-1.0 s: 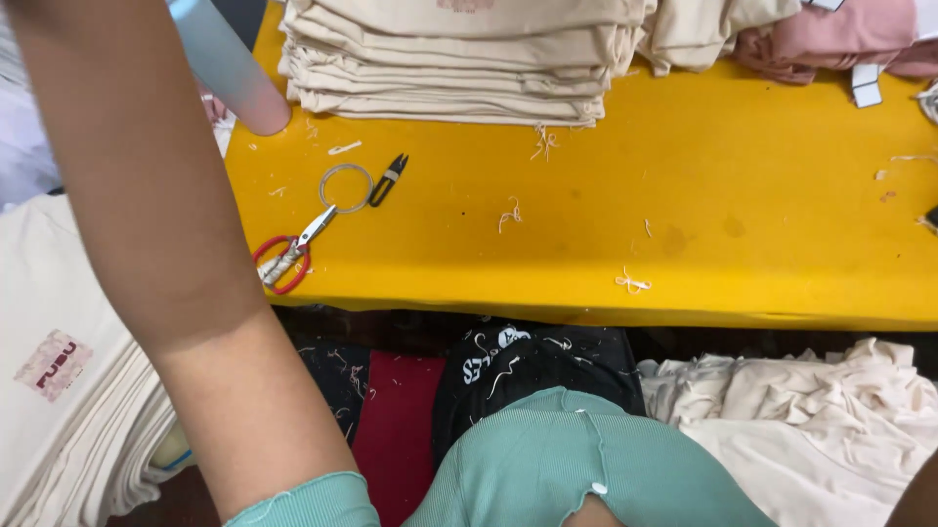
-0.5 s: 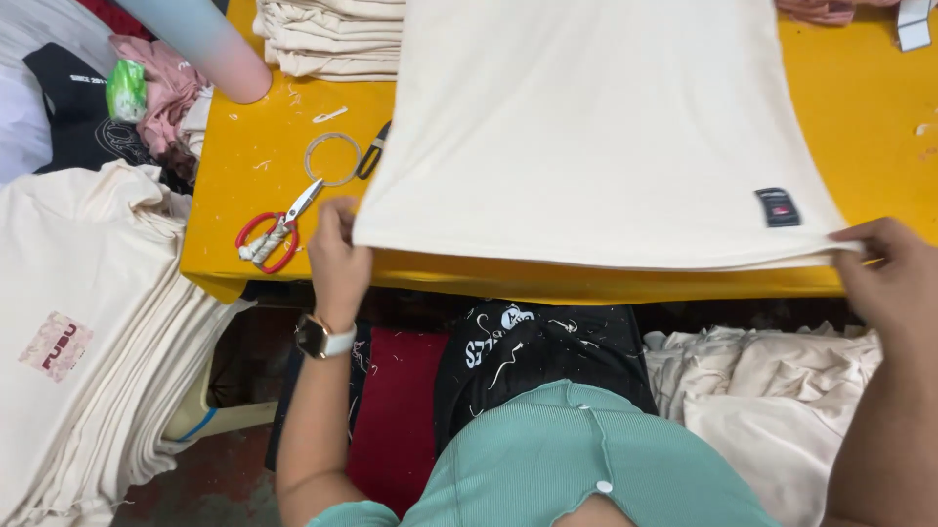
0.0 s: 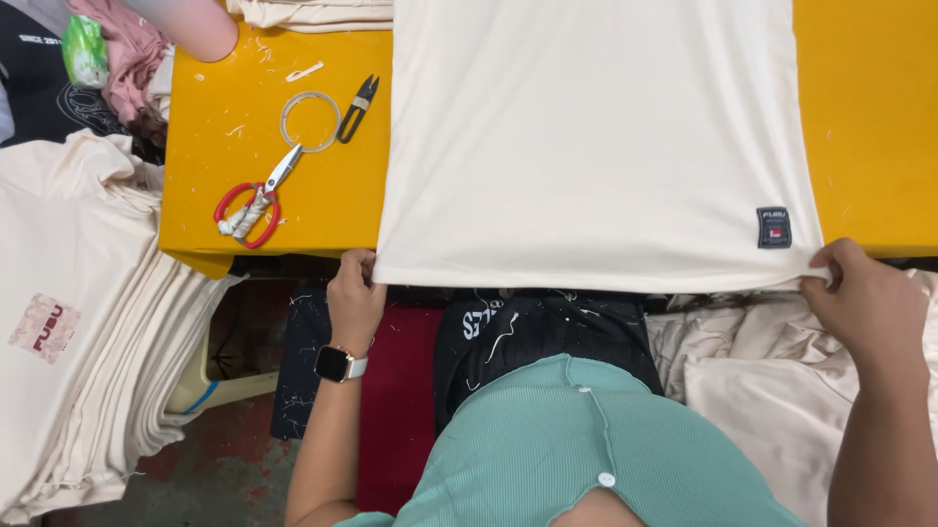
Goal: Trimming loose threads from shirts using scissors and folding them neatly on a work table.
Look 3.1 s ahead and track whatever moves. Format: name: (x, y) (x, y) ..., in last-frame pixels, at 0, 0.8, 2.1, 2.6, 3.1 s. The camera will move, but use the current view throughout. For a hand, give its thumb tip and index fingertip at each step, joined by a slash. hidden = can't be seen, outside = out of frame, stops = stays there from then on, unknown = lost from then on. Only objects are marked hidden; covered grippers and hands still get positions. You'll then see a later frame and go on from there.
cream FUBU T-shirt: (594, 102) (584, 53) (600, 57) (603, 82) (609, 49)
left hand: (382, 266)/(371, 260) outside outside outside outside
right hand: (818, 283)/(822, 269) outside outside outside (786, 74)/(829, 78)

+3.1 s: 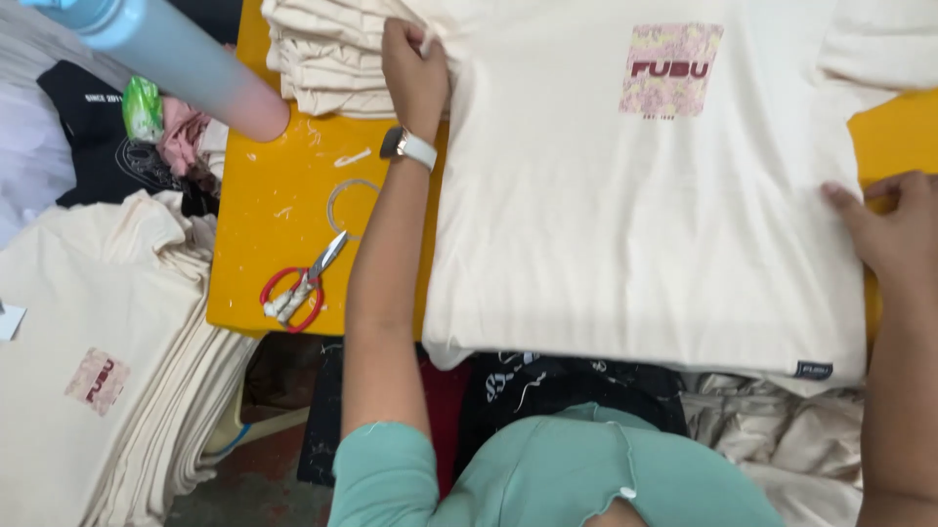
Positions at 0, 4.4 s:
cream FUBU T-shirt: (645, 154) (609, 212)
left hand: (435, 31)/(414, 32) (325, 294)/(322, 278)
right hand: (834, 185)/(882, 192) outside

